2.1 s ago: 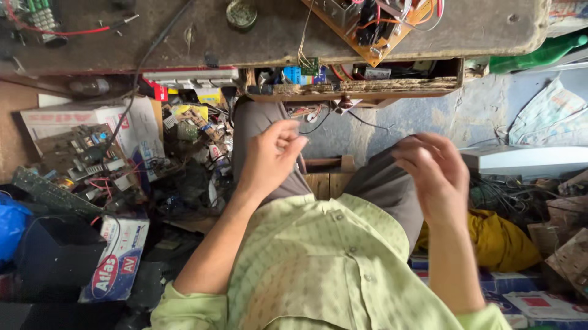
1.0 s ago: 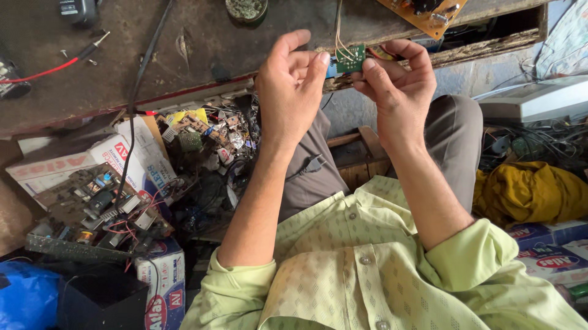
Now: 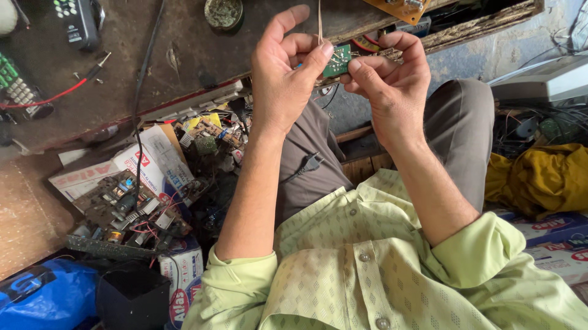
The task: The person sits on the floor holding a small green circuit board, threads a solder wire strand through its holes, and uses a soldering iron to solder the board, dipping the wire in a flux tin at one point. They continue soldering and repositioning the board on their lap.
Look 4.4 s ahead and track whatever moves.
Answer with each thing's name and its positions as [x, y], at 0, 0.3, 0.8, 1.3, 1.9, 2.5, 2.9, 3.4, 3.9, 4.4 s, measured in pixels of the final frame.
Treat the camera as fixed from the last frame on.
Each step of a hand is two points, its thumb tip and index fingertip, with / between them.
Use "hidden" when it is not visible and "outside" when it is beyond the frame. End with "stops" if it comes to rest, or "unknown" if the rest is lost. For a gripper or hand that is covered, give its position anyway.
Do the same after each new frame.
small green circuit board with attached wires: [337, 60] [335, 67] [339, 75] [334, 72] [323, 72] [319, 69] [320, 64] [327, 66] [330, 86] [332, 93]
yellow-handled soldering iron: hidden hidden hidden hidden hidden [389, 90] [516, 143] [437, 154] [401, 159] [394, 156]
left hand: [330, 44]/[309, 9] [322, 54]/[320, 23] [333, 71]/[337, 50] [323, 61]/[328, 42] [313, 63]/[318, 43] [310, 61]/[313, 41] [312, 55]/[315, 35] [318, 56]/[322, 37] [322, 74]/[326, 57] [327, 80]/[332, 64]
right hand: [359, 62]/[385, 41] [355, 68]/[385, 48] [352, 73]/[384, 57] [390, 82]/[393, 86] [360, 61]/[361, 59] [391, 104]/[393, 87] [507, 191]/[529, 160] [477, 214]/[461, 161] [410, 177]/[417, 167] [405, 173]/[412, 162]

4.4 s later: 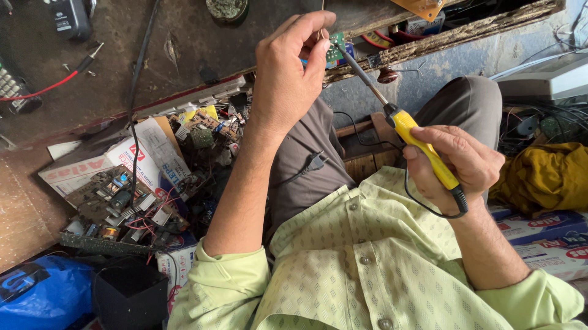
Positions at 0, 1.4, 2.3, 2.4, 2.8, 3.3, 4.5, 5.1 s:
small green circuit board with attached wires: [334, 48] [326, 50] [321, 49] [321, 49] [319, 56] [315, 57] [318, 32] [320, 31]
yellow-handled soldering iron: [401, 122] [405, 111] [397, 123] [397, 124] [392, 129] [389, 126] [459, 103] hidden
left hand: [328, 37]/[334, 16] [318, 39]/[322, 9] [316, 41]/[304, 2] [315, 40]/[304, 3] [314, 46]/[301, 11] [311, 46]/[296, 12] [301, 23]/outside [307, 25]/outside
right hand: [413, 141]/[421, 128] [430, 128]/[429, 121] [414, 140]/[413, 132] [415, 142]/[414, 134] [408, 149]/[408, 136] [405, 145]/[406, 132] [432, 113]/[439, 102] [347, 38]/[345, 26]

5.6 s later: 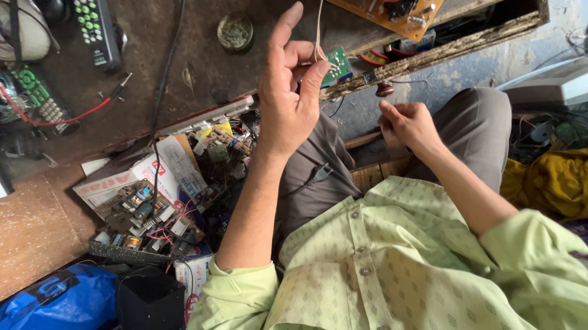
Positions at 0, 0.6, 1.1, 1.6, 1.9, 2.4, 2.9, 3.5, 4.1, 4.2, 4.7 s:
left hand: [328, 61]/[295, 16] [334, 65]/[298, 17] [324, 56]/[286, 11] [332, 62]/[291, 9] [330, 59]/[290, 7] [329, 60]/[290, 8] [335, 64]/[296, 10] [332, 61]/[293, 9] [329, 60]/[286, 7] [329, 60]/[287, 6] [331, 63]/[290, 9]
right hand: [381, 102]/[381, 122] [374, 56]/[364, 67] [363, 71]/[355, 65] [363, 57]/[361, 61] [387, 34]/[383, 40] [367, 65]/[370, 56] [360, 57]/[359, 58] [390, 54]/[376, 54] [369, 72]/[372, 62] [366, 73]/[371, 62] [361, 65]/[369, 64]

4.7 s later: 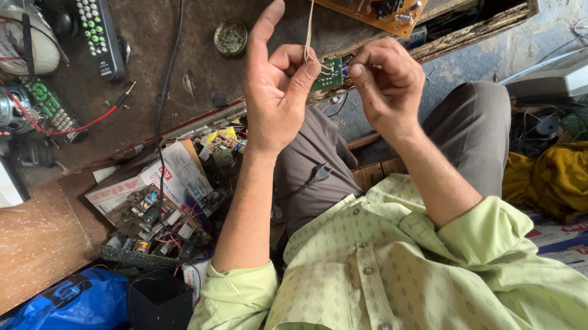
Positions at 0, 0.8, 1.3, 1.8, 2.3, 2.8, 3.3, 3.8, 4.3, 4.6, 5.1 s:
small green circuit board with attached wires: [327, 73] [336, 62] [336, 59] [337, 59] [338, 52] [331, 60] [332, 61] [333, 57] [333, 53] stops
left hand: [319, 63]/[277, 14] [323, 58]/[279, 13] [315, 56]/[283, 15] [318, 53]/[288, 19] [320, 61]/[289, 21] [306, 49]/[279, 17] [310, 53]/[281, 20] [315, 67]/[276, 12] [317, 62]/[274, 12] [313, 64]/[271, 16] [314, 63]/[270, 17]
right hand: [351, 65]/[357, 63] [356, 61]/[350, 65] [355, 65]/[352, 68] [351, 69]/[356, 71] [359, 56]/[357, 56] [344, 66]/[345, 63] [347, 67]/[345, 60] [350, 67]/[358, 51] [335, 70]/[347, 47] stops

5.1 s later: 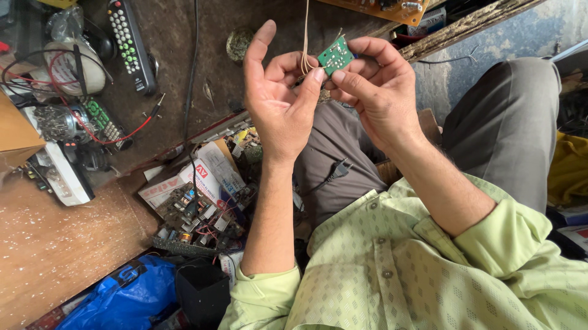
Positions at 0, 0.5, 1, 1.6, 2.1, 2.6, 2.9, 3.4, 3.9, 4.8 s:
small green circuit board with attached wires: [335, 56] [344, 53] [357, 44] [360, 42] [367, 37] [370, 36] [370, 35] [377, 36] [378, 31] [369, 40]
left hand: [319, 71]/[271, 29] [318, 60]/[287, 28] [338, 51]/[312, 16] [342, 55]/[329, 23] [346, 48]/[335, 16] [351, 50]/[338, 15] [350, 49]/[335, 12] [355, 50]/[343, 3] [358, 45]/outside [349, 48]/[331, 15]
right hand: [343, 72]/[351, 46] [351, 69]/[361, 42] [369, 57]/[372, 33] [373, 53]/[377, 36] [378, 48]/[398, 37] [380, 46]/[400, 39] [383, 46]/[402, 43] [442, 37]/[453, 34] [376, 40]/[367, 33] outside

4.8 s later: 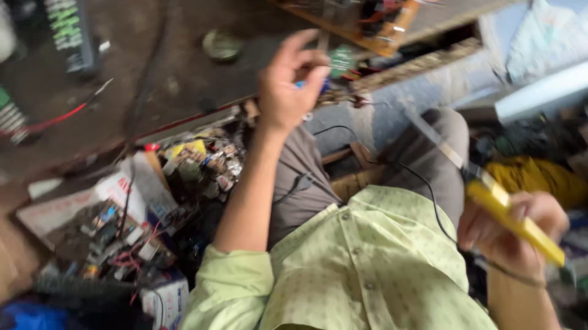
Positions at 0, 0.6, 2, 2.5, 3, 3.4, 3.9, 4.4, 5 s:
small green circuit board with attached wires: [341, 61] hidden [312, 75] [329, 71] [338, 68] stops
yellow-handled soldering iron: [481, 189] [204, 44] [430, 173] [390, 157] [385, 150] [380, 147] [382, 146] [383, 146] [418, 153]
left hand: [322, 66]/[312, 34] [318, 64]/[308, 50] [293, 86]/[284, 49] [310, 79]/[307, 39] [320, 78]/[319, 36] stops
right hand: [550, 257]/[511, 207] [217, 41]/[214, 30] [438, 208]/[435, 186] [405, 173]/[410, 157] [394, 167]/[400, 150] [393, 164]/[398, 147] [394, 164]/[397, 148] [396, 163]/[399, 148] [437, 177]/[438, 163]

